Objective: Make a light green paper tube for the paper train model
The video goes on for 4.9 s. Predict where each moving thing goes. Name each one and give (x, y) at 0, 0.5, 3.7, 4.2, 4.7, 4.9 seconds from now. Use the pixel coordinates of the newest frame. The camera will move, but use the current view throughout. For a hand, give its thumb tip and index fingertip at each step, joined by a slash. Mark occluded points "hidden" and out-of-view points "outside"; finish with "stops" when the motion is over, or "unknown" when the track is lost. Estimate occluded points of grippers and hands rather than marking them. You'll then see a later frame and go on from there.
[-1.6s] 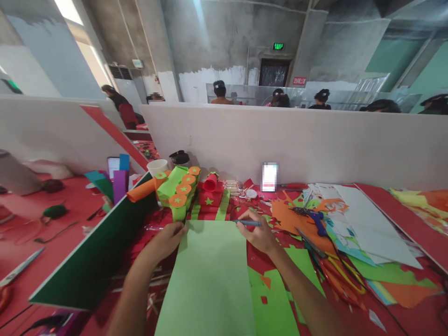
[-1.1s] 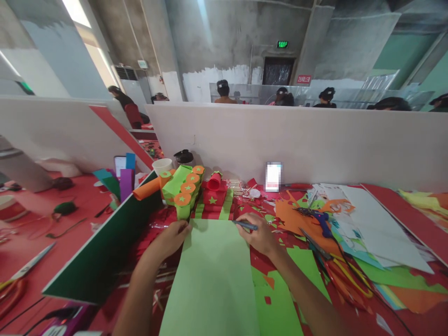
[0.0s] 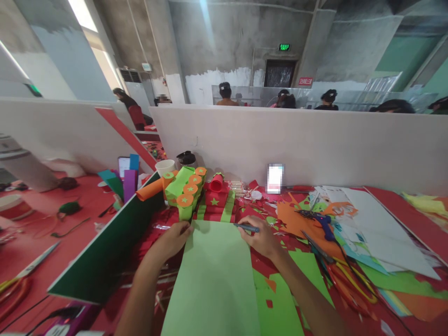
light green paper sheet: (214, 279) (216, 276) (276, 262) (284, 265) (281, 264) (276, 266)
blue-gray pen: (248, 228) (264, 221) (327, 232) (325, 230) (307, 233) (303, 235)
left hand: (195, 228)/(188, 237) (196, 227)/(189, 237) (257, 218)/(257, 221) (254, 227)/(258, 222) (250, 239)/(251, 216) (267, 235)/(265, 222)
right hand: (241, 230)/(238, 228) (253, 219)/(246, 216) (313, 226)/(312, 225) (314, 222)/(312, 219) (298, 230)/(295, 232) (292, 233)/(292, 234)

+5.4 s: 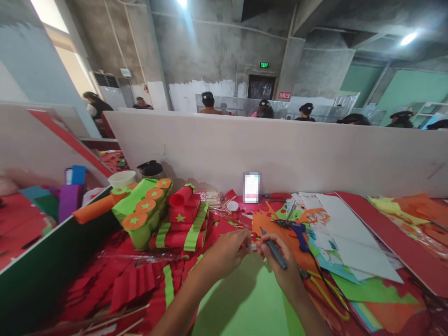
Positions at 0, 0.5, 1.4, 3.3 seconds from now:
blue-gray pen: (274, 249) (278, 241) (272, 242) (237, 230)
left hand: (250, 250)/(252, 250) (246, 246)/(250, 246) (255, 251)/(257, 250) (229, 256)/(232, 254)
right hand: (263, 246)/(263, 244) (271, 240)/(265, 238) (267, 242)/(262, 241) (268, 259)/(263, 256)

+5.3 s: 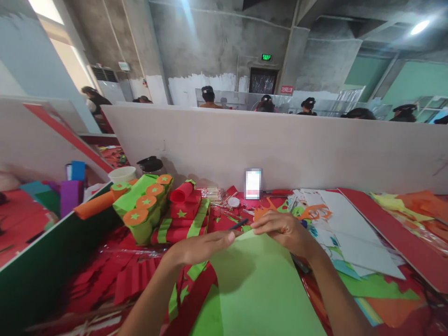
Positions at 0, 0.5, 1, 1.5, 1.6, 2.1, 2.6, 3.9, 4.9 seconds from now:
light green paper sheet: (259, 285) (255, 282) (252, 284) (253, 285) (252, 284) (244, 284) (236, 284) (244, 285) (241, 285)
left hand: (235, 237)/(240, 235) (237, 243)/(241, 236) (230, 243)/(240, 239) (240, 247)/(239, 237) (241, 246)/(236, 240) (235, 249)/(235, 240) (233, 243)/(235, 237) (235, 258)/(238, 245) (228, 255)/(231, 250)
right hand: (262, 231)/(252, 234) (266, 240)/(255, 219) (263, 240)/(260, 244) (252, 238)/(248, 238) (245, 239)/(247, 238) (247, 244)/(248, 242) (240, 249)/(244, 243) (244, 263)/(240, 245) (252, 256)/(245, 249)

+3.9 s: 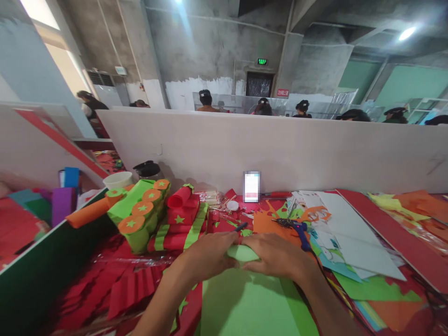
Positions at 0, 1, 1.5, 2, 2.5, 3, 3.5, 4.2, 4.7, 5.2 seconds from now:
light green paper sheet: (245, 293) (242, 293) (243, 290) (250, 290) (248, 281) (246, 268) (252, 273) (258, 287) stops
left hand: (236, 265)/(238, 250) (228, 261)/(231, 256) (227, 258)/(232, 255) unknown
right hand: (244, 270)/(240, 250) (253, 261)/(245, 255) (244, 270)/(246, 250) (239, 261)/(245, 251) (248, 252)/(246, 235) (258, 237)/(255, 227) (255, 248)/(260, 241) (252, 255)/(262, 243) (251, 259)/(264, 246) (260, 265)/(260, 249)

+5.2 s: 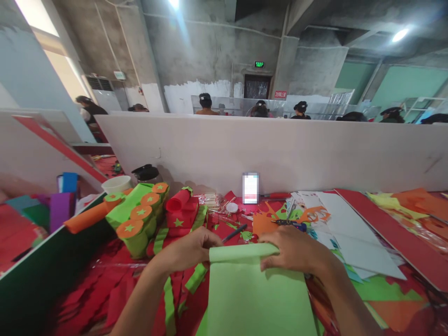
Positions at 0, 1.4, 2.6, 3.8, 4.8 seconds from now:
light green paper sheet: (258, 289) (258, 290) (262, 282) (263, 272) (266, 270)
left hand: (219, 259)/(223, 268) (211, 248)/(229, 254) (216, 246)/(232, 250) (221, 240)/(235, 234) (232, 230)/(238, 228)
right hand: (259, 267)/(260, 250) (268, 267)/(261, 248) (284, 257)/(268, 250) (287, 247)/(271, 233) (287, 240)/(279, 231)

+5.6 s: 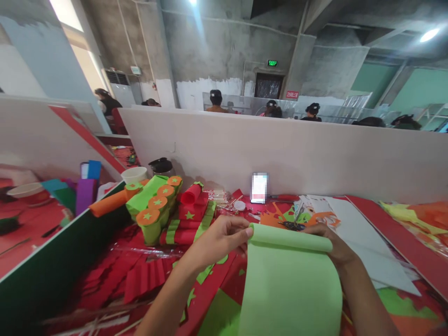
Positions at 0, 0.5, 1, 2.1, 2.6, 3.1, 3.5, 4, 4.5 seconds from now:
light green paper sheet: (291, 282) (289, 274) (282, 268) (279, 261) (278, 263) (276, 258) (282, 258) (288, 265) (282, 260)
left hand: (257, 232)/(258, 242) (252, 241)/(254, 246) (250, 241)/(250, 242) (252, 242)/(251, 247) (249, 232)/(250, 237) (250, 230)/(251, 234) (250, 227)/(254, 235) (256, 232)/(262, 238) (251, 233)/(248, 242)
right hand: (305, 246)/(299, 239) (305, 244)/(296, 236) (300, 243)/(290, 232) (301, 239)/(291, 228) (300, 237)/(292, 228) (301, 232)/(292, 224) (303, 232)/(296, 226) (305, 234)/(301, 228) (302, 236)/(297, 230)

